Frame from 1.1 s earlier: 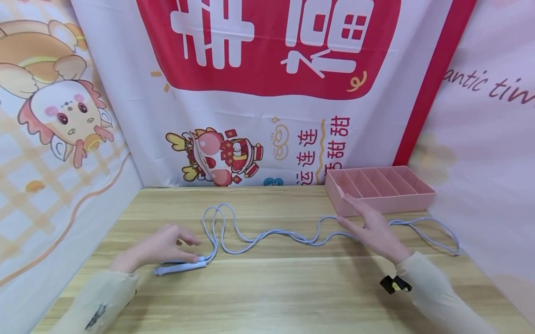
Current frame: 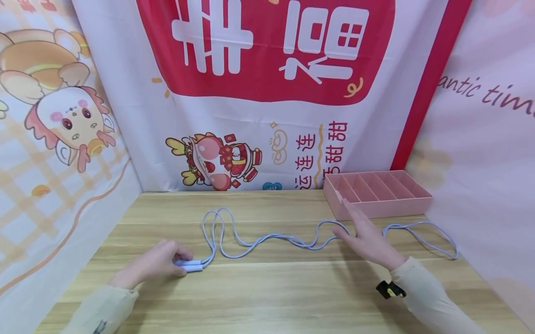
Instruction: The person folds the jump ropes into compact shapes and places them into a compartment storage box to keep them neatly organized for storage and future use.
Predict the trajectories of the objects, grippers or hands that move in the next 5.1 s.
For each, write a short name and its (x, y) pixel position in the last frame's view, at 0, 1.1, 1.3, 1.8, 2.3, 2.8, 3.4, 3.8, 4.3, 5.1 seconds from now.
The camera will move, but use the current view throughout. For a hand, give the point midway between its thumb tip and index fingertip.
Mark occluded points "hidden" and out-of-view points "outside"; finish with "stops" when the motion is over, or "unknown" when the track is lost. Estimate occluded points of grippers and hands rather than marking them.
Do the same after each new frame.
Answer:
light blue jump rope: (276, 236) (274, 236) (275, 236) (273, 236) (274, 236) (269, 237) (270, 232) (283, 236) (279, 226) (283, 225)
left hand: (187, 268) (188, 269) (189, 269) (195, 270) (199, 267) (222, 247) (267, 239) (279, 242) (269, 233) (270, 236)
right hand: (332, 213) (325, 224) (320, 231) (304, 240) (307, 241) (302, 236) (291, 225) (287, 229) (296, 230) (305, 216)

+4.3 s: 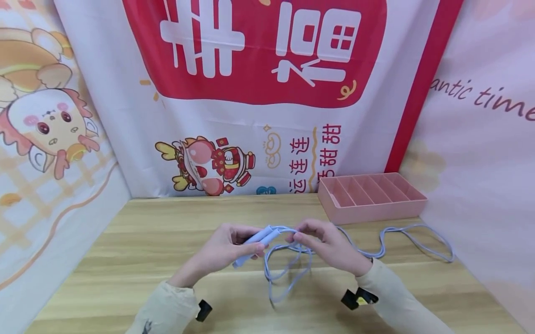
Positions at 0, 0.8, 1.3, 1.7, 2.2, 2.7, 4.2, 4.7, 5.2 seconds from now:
light blue jump rope: (273, 232) (276, 231) (275, 228) (272, 223) (266, 209) (262, 203) (293, 218) (286, 212) (277, 205)
left hand: (262, 240) (263, 243) (262, 239) (255, 235) (252, 222) (251, 221) (290, 230) (285, 223) (279, 218)
right hand: (290, 237) (299, 222) (302, 218) (303, 218) (307, 219) (311, 214) (298, 222) (288, 224) (283, 241)

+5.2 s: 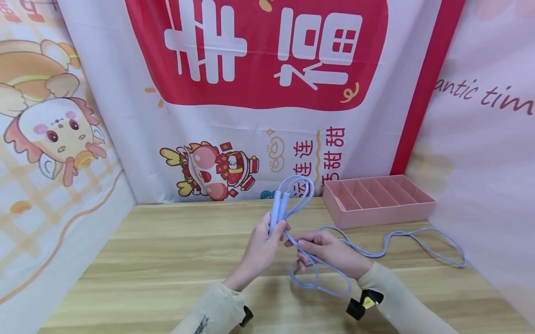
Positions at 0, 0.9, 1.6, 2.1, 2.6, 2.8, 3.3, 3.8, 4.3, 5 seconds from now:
light blue jump rope: (282, 209) (275, 222) (287, 246) (284, 258) (284, 262) (282, 263) (286, 261) (286, 259) (286, 261) (289, 262)
left hand: (284, 222) (270, 238) (278, 246) (288, 258) (285, 266) (278, 271) (276, 270) (287, 268) (281, 270) (278, 272)
right hand: (288, 245) (297, 253) (293, 252) (288, 253) (286, 258) (283, 261) (290, 248) (287, 250) (289, 250) (293, 246)

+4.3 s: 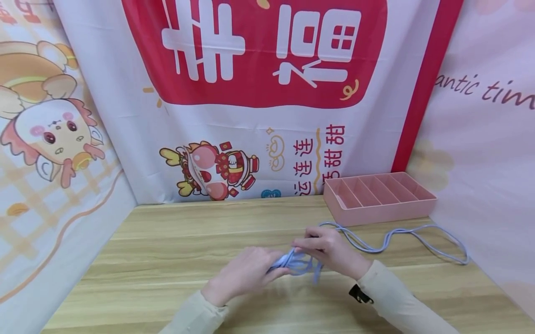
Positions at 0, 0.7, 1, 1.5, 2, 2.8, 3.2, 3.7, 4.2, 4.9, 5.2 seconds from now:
light blue jump rope: (288, 261) (291, 262) (290, 259) (285, 240) (273, 225) (270, 223) (275, 228) (283, 241) stops
left hand: (282, 270) (280, 272) (281, 269) (276, 254) (271, 221) (269, 219) (274, 228) (279, 241) stops
right hand: (290, 249) (295, 245) (297, 242) (304, 236) (298, 245) (286, 251) (287, 254) (288, 258) stops

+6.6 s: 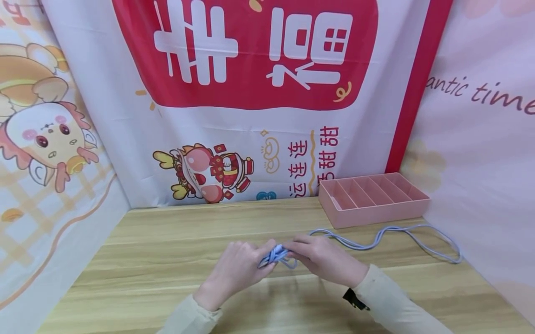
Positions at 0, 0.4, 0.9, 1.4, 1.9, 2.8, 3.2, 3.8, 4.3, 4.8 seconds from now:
light blue jump rope: (278, 253) (282, 261) (286, 267) (286, 268) (294, 271) (264, 232) (264, 232) (268, 235) (272, 241) (274, 244)
left hand: (271, 255) (275, 264) (282, 269) (282, 266) (289, 274) (267, 233) (266, 232) (269, 237) (271, 244) (270, 246)
right hand: (282, 253) (284, 249) (286, 248) (286, 245) (288, 247) (283, 250) (282, 257) (281, 258) (278, 262) (273, 267)

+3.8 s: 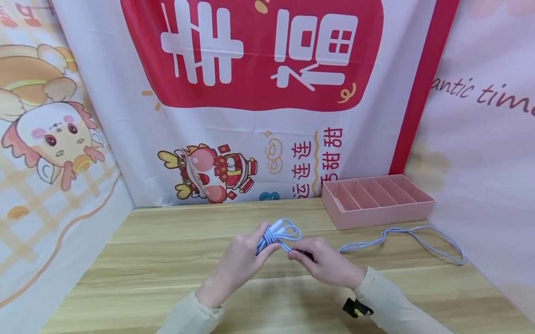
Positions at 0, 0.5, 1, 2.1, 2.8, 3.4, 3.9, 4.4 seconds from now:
light blue jump rope: (273, 236) (277, 241) (278, 244) (280, 249) (278, 253) (278, 256) (281, 264) (283, 266)
left hand: (274, 237) (276, 244) (274, 247) (272, 250) (271, 252) (271, 258) (273, 266) (274, 269)
right hand: (286, 258) (282, 263) (278, 267) (281, 259) (280, 261) (281, 263) (284, 265) (284, 258)

